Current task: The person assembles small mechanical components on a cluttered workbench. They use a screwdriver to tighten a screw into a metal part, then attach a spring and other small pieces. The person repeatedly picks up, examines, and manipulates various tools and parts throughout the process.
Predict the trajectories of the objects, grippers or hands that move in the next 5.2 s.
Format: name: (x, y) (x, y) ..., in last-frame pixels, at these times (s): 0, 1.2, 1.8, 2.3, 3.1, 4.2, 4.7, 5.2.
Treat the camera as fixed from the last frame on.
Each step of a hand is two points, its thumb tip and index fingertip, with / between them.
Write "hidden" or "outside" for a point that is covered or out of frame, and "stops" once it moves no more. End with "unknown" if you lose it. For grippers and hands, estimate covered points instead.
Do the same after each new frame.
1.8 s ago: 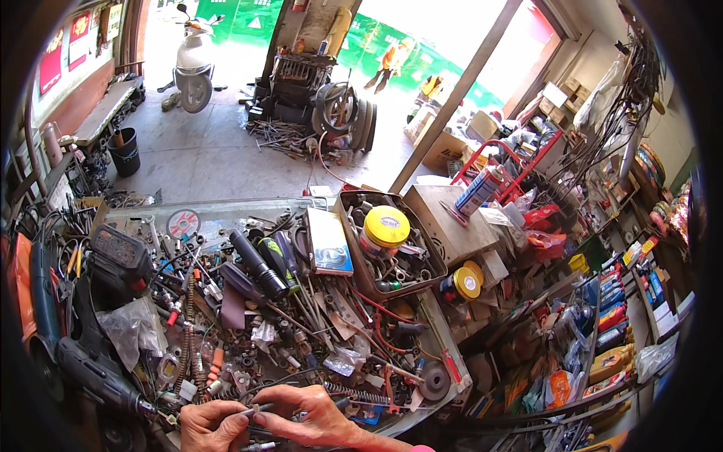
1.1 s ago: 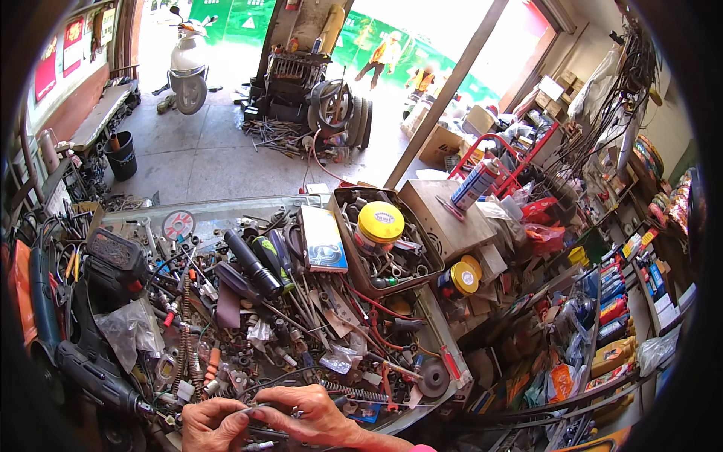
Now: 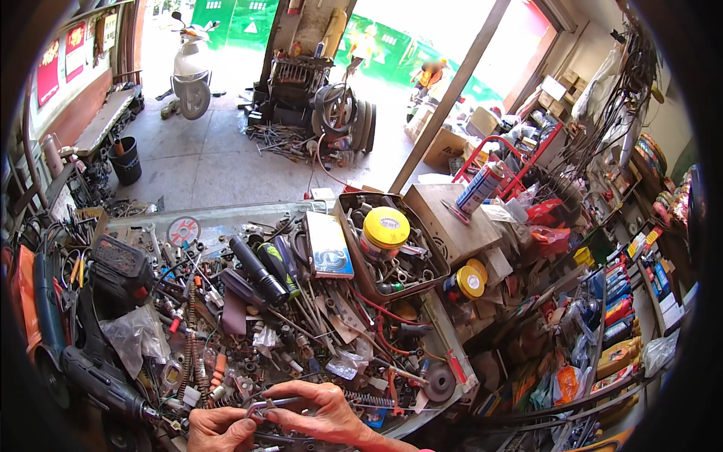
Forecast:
bent metal rod: (254, 407) (240, 398) (247, 391) (245, 393) (245, 393) (253, 395) (258, 399) (262, 417)
small silver nut: hidden (315, 364) (291, 383) (287, 383) (280, 383) (291, 382) (298, 381) (312, 409)
left hand: (256, 417)/(262, 411) (239, 411)/(249, 414) (241, 402)/(254, 408) (243, 404)/(257, 410) (242, 405)/(255, 408) (248, 413)/(258, 413) (255, 420)/(259, 410) (260, 428)/(259, 407)
right hand: (273, 414)/(267, 392) (314, 371)/(306, 358) (302, 386)/(282, 370) (300, 385)/(278, 375) (284, 393)/(275, 373) (284, 396)/(277, 373) (296, 385)/(294, 372) (302, 415)/(305, 397)

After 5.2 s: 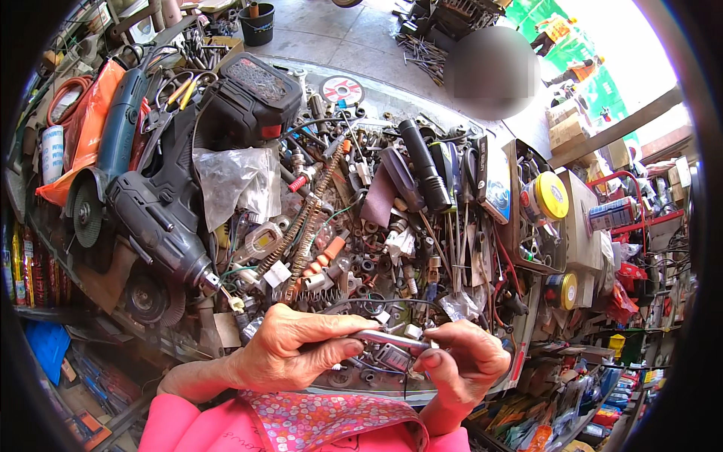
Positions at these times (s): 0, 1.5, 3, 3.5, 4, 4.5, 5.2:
bent metal rod: (367, 336) (311, 257) (318, 266) (307, 260) (308, 264) (303, 262) (294, 254)
small silver nut: (430, 347) (397, 250) (382, 282) hidden hidden hidden hidden
piece of sandpaper: (378, 199) (378, 199) (378, 199) (375, 197) (383, 175) (470, 151) (268, 155)
purple-handled screwdriver: (412, 197) (412, 197) (412, 197) (400, 181) (441, 167) (483, 153) (389, 163)
left hand: (359, 348)/(372, 323) (308, 272)/(327, 269) (313, 282)/(332, 280) (300, 276)/(321, 273) (303, 280)/(324, 277) (296, 279)/(318, 277) (293, 269)/(311, 269)
right hand: (416, 350)/(429, 330) (403, 254)/(405, 252) (378, 290)/(390, 273) (392, 222)/(392, 180) (398, 207)/(400, 189) (485, 166)/(489, 155) (284, 162)/(295, 148)

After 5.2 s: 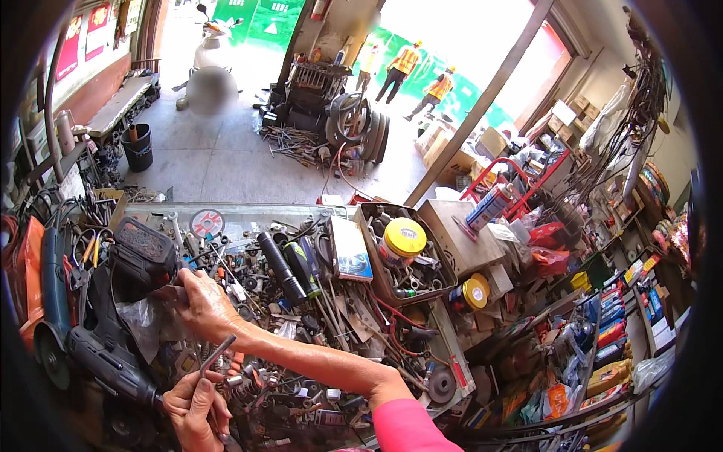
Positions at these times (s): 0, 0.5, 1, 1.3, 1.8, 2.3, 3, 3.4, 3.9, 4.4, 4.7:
bent metal rod: (206, 366) (209, 372) (243, 381) (246, 395) (237, 387) (214, 380) (201, 374) (203, 373) (217, 373) (199, 366) (200, 369)
piece of sandpaper: (167, 295) (188, 282) (233, 271) (153, 274) (87, 289) stops
purple-handled screwdriver: (247, 280) (198, 308) stops
black flashlight: (281, 268) (281, 268) (281, 268) (281, 268) (281, 268) (281, 268) (273, 256) (401, 258) (432, 259) (420, 273) (409, 279)
left hand: (208, 377)/(223, 373) (211, 381)/(227, 376) (233, 397)/(249, 386) (243, 412)/(259, 393) (233, 405)/(251, 388) (210, 392)/(231, 388) (195, 382)/(214, 382) (197, 381)/(213, 382) (219, 384)/(235, 383) (197, 378)/(218, 375) (198, 380)/(218, 375)
right hand: (180, 299)/(184, 286) (218, 308)/(214, 289) (231, 281)/(223, 266) (169, 298)/(145, 268) (119, 288)/(95, 259) (286, 279)/(313, 247) (281, 284)/(291, 248) (395, 284)/(418, 254) (422, 272)/(444, 258) (411, 285)/(437, 265) (338, 295)/(351, 288)

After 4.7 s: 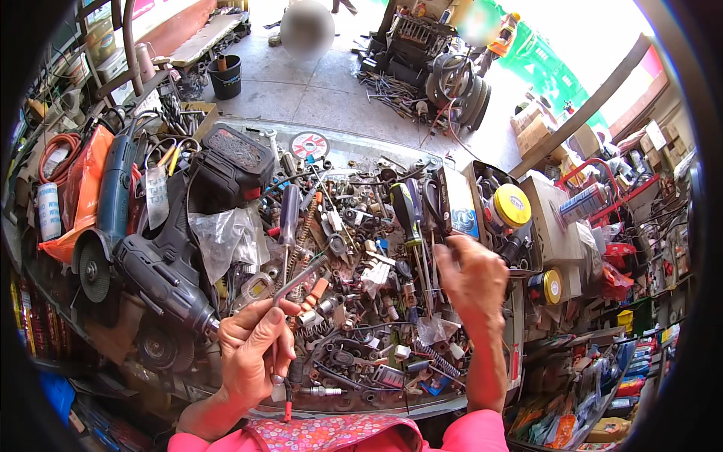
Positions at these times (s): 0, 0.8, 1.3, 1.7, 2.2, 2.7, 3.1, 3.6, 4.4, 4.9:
small clear zip bag: (377, 273) (377, 273) (377, 273) (377, 273) (377, 278) (395, 257) (410, 239) (388, 231) stops
left hand: (273, 309)/(296, 308) (285, 314)/(305, 315) (284, 310)/(303, 312) (287, 313)/(307, 313) (284, 308)/(304, 310) (283, 306)/(303, 310) (283, 307)/(303, 312) (285, 308)/(305, 314) stops
right hand: (442, 249)/(455, 245) (387, 249)/(391, 246) (324, 290)/(311, 254) (386, 253)/(388, 246) (398, 279)/(382, 259) (387, 278)/(390, 271) (421, 247)/(419, 234) (400, 298)/(404, 287) (380, 287)/(366, 266) (379, 305)/(377, 292)

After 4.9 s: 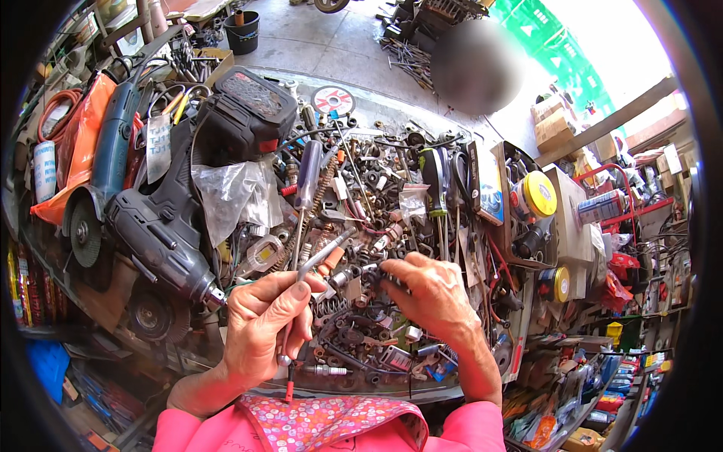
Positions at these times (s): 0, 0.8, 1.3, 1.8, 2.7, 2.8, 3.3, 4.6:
bent metal rod: (303, 271) (309, 275) (313, 277) (306, 272) (290, 273) (288, 277) (327, 299) (352, 330)
small metal nut: hidden hidden hidden (407, 267) (373, 290) (368, 298) (347, 314) (413, 320)
left hand: (300, 282)/(321, 287) (305, 285)/(325, 291) (308, 290)/(328, 295) (299, 280)/(325, 289) (306, 290)/(320, 298) (320, 299)/(324, 304) (343, 316)/(355, 313) (359, 346)/(363, 333)
right hand: (392, 280)/(392, 264) (412, 296)/(418, 295) (391, 317)/(393, 300) (413, 286)/(415, 265) (375, 299)/(379, 289) (373, 309)/(376, 298) (355, 330)/(357, 307) (415, 331)/(425, 313)

